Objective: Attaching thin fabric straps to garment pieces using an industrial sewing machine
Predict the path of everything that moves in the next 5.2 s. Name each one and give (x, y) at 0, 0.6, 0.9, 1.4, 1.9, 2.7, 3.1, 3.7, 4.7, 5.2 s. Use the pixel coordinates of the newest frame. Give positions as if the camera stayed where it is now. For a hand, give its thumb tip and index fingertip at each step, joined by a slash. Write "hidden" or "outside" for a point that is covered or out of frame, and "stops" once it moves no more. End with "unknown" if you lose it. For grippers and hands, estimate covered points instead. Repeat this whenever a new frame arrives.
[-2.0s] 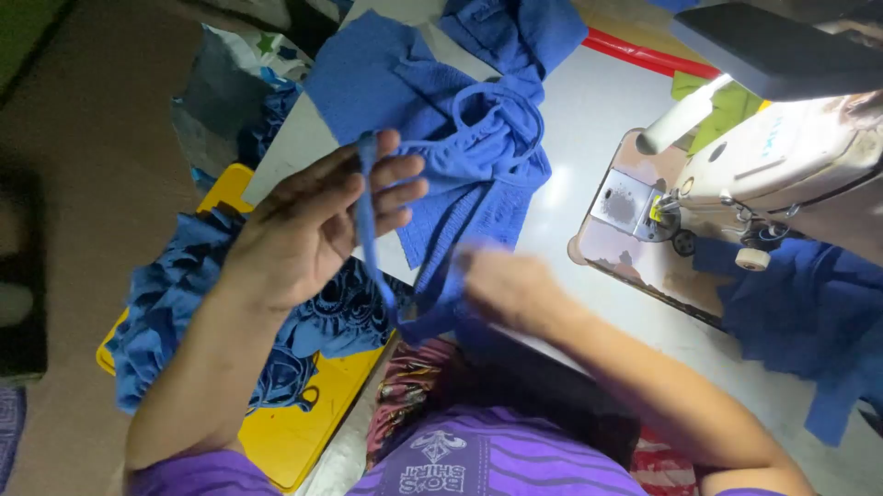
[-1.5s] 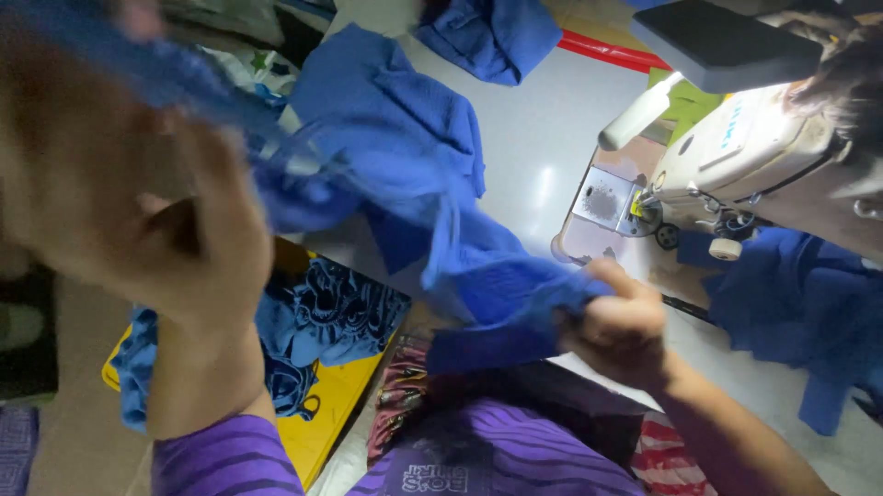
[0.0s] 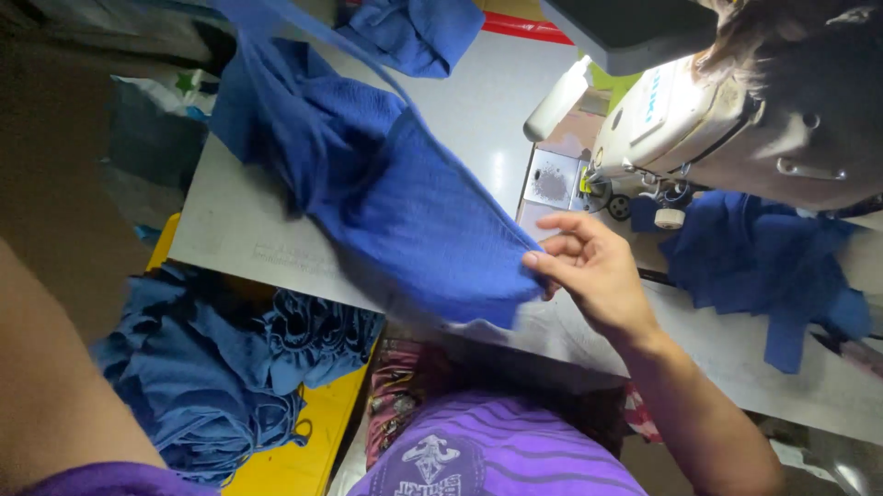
blue camisole top with straps: (400, 207) (427, 227) (430, 214) (443, 214) (438, 206) (411, 169) (412, 171) (412, 169) (432, 156) (429, 153)
left hand: (384, 192)/(377, 179) (502, 287)/(493, 274) (549, 274)/(554, 270) (573, 253)/(574, 249) (544, 223)/(544, 224) (557, 231)/(549, 230) (548, 236)/(549, 231) (548, 230)/(542, 227) (584, 194)/(576, 192) (587, 188)/(580, 186)
right hand: (528, 260)/(538, 226) (548, 251)/(563, 246) (554, 253)/(560, 230) (576, 255)/(599, 203) (568, 287)/(589, 234) (593, 240)/(589, 233) (561, 230)/(559, 225) (560, 243)/(554, 233) (611, 227)/(597, 189) unknown

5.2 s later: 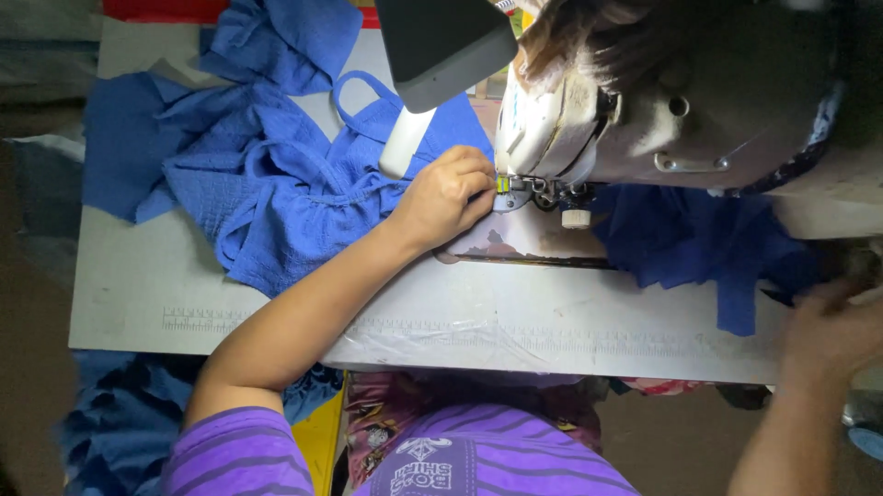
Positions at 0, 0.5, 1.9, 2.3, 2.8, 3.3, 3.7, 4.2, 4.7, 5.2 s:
blue camisole top with straps: (317, 186) (307, 180) (254, 288) (265, 290) (270, 288) (281, 296) (276, 304) stops
pink thread snips: (817, 305) (817, 300) (479, 304) (524, 319) (547, 322) (520, 312) (500, 310) (500, 312) (501, 317) (481, 308)
left hand: (497, 190)/(491, 188) (497, 184)/(492, 179) (446, 312)/(441, 301) (459, 322)/(448, 301) (472, 306)/(470, 304) (448, 283)/(454, 291) (442, 289)/(450, 297) (439, 290)/(448, 298) (459, 332)/(442, 313) (443, 325)/(448, 328)

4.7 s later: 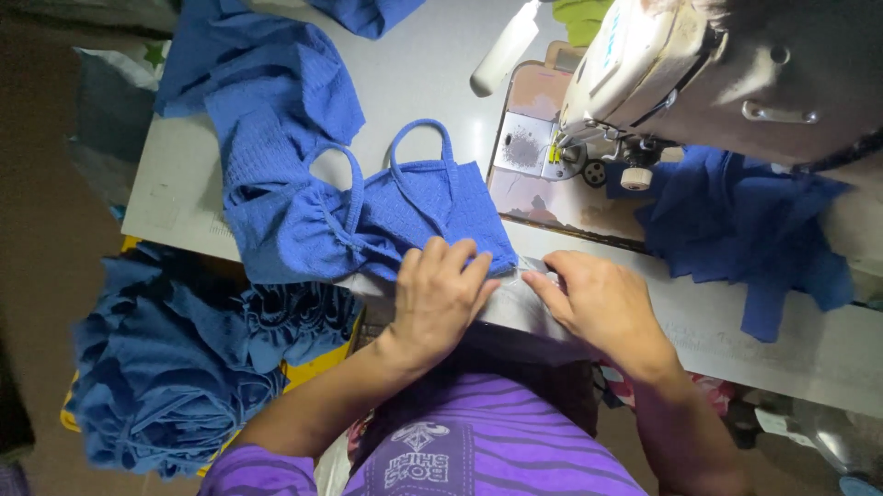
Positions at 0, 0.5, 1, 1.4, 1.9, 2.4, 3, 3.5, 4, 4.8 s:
blue camisole top with straps: (331, 220) (337, 224) (351, 218) (368, 227) (365, 292) (419, 313) (399, 319) (378, 338) (379, 476) (135, 338)
pink thread snips: (541, 273) (525, 261) (663, 296) (767, 322) stops
left hand: (500, 278)/(486, 258) (486, 268)/(489, 273) (282, 143)/(268, 172) (263, 193)/(259, 206) outside (106, 389)/(66, 376) (201, 391)/(207, 401) (127, 476)/(177, 470) outside (218, 291)/(211, 281)
right hand: (532, 274)/(545, 268) (518, 262)/(542, 275) (683, 291)/(687, 267) (398, 146)/(386, 142) (611, 295)/(626, 276) (526, 387)/(554, 389) (240, 451)/(260, 398) (250, 403)/(282, 407) outside/(386, 472) (238, 427)/(242, 422)

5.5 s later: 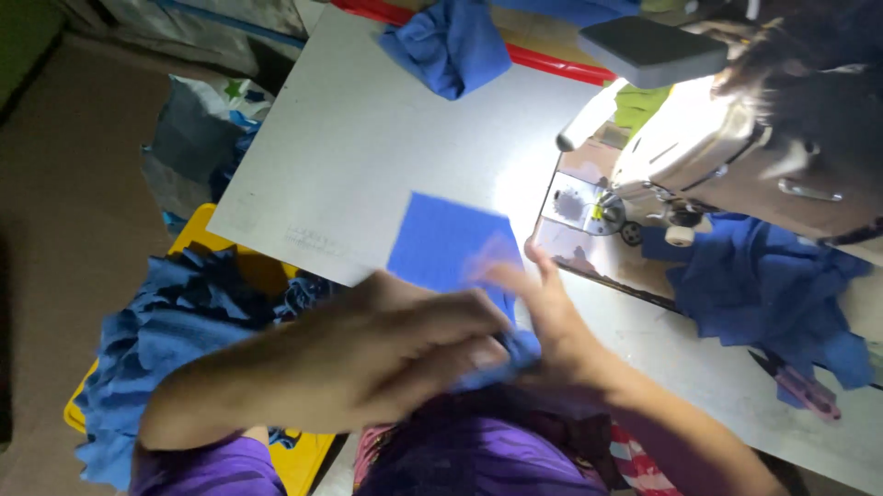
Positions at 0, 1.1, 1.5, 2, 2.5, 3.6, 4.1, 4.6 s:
blue cut fabric panel: (455, 262) (463, 238) (495, 326) (476, 251) (531, 275) (536, 253) (534, 245) (533, 246)
pink thread snips: (800, 387) (800, 387) (800, 387) (800, 387) (800, 387) (784, 371) outside (620, 336)
left hand: (464, 330)/(475, 338) (447, 216)/(452, 194) (489, 284)/(482, 289) (543, 301)/(538, 294) (577, 267)/(584, 232) (622, 348)/(603, 338) (596, 332)/(600, 322) (598, 325)/(602, 320)
right hand: (496, 372)/(505, 292) (593, 300)/(598, 290) (621, 366)/(613, 351) (601, 337)/(599, 337) (595, 310)/(594, 282) (795, 392)/(799, 361) outside (599, 336)/(599, 327)

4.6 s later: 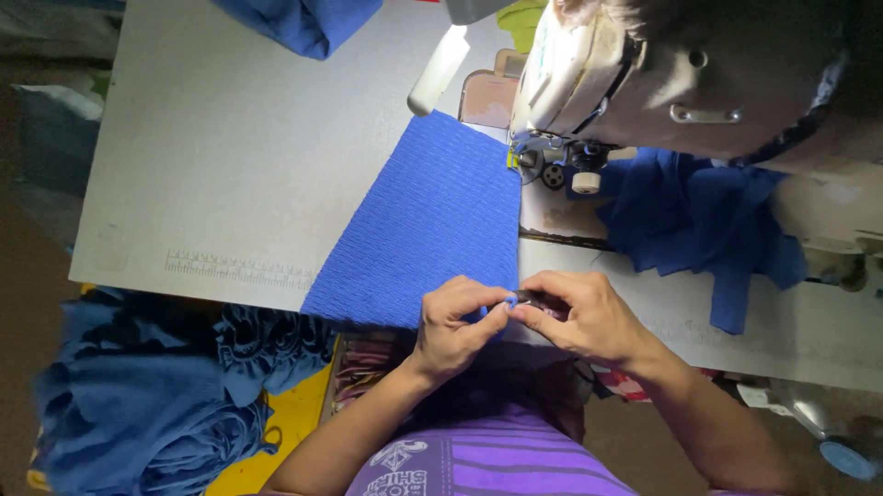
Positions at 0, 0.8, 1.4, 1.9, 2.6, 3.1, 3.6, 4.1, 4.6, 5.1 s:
blue cut fabric panel: (428, 231) (433, 233) (442, 243) stops
blue fabric strap strip: (730, 299) (730, 299) (730, 299) (741, 320) (747, 355) (792, 384) (577, 420) (455, 340) (444, 294) (450, 289)
pink thread snips: (541, 306) (547, 314) (784, 314) (834, 324) stops
left hand: (510, 305)/(513, 299) (523, 318)/(523, 318) (591, 413)/(596, 387) (732, 386)/(722, 379) (701, 462)/(714, 444) (717, 172)/(731, 142) (583, 453)/(600, 418) (432, 314)/(444, 281) (429, 240)/(432, 216) (418, 265)/(412, 227)
right hand: (517, 313)/(517, 301) (529, 315)/(534, 323) (760, 316)/(776, 298) outside (697, 416)/(709, 397) (647, 419)/(653, 384) (580, 446)/(591, 466) (502, 312)/(521, 318) (606, 424)/(603, 399) (478, 316)/(466, 299)

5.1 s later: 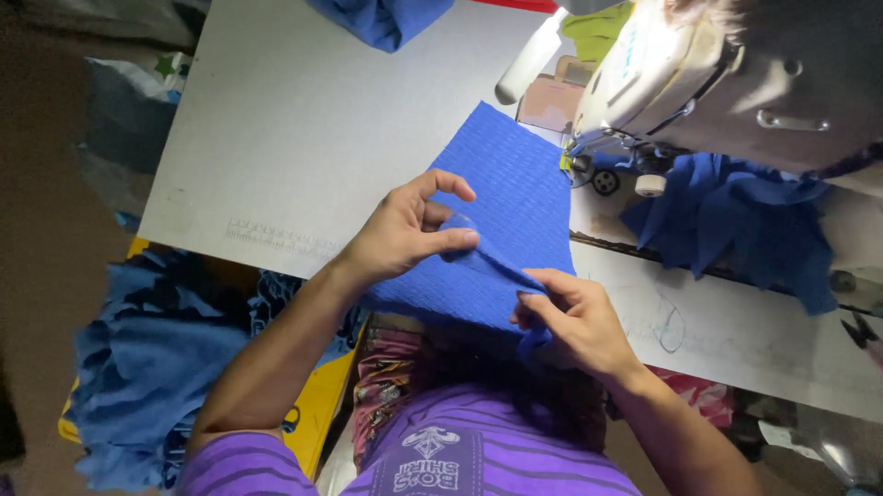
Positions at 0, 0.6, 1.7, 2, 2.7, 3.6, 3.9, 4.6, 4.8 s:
blue cut fabric panel: (483, 227) (483, 227) (475, 250) (463, 262) (467, 259) (480, 253) (480, 253) (483, 257) (486, 247)
blue fabric strap strip: (499, 269) (489, 313) (550, 257) (518, 291) (526, 272) (535, 260) stops
left hand: (475, 240)/(472, 204) (449, 287)/(481, 263) (570, 193)/(567, 187) (544, 207)/(543, 204) (544, 169)/(550, 140) (562, 176)/(554, 174) (560, 169)/(554, 170) (561, 155)/(570, 126) (561, 144)/(569, 108)
right hand: (523, 298)/(511, 282) (514, 353)/(501, 353) (515, 321)/(495, 323) (496, 361)/(473, 376) (536, 241)/(548, 203) (558, 230)/(571, 205) (561, 225)/(573, 202) (555, 226)/(571, 188) (561, 225)/(571, 186)

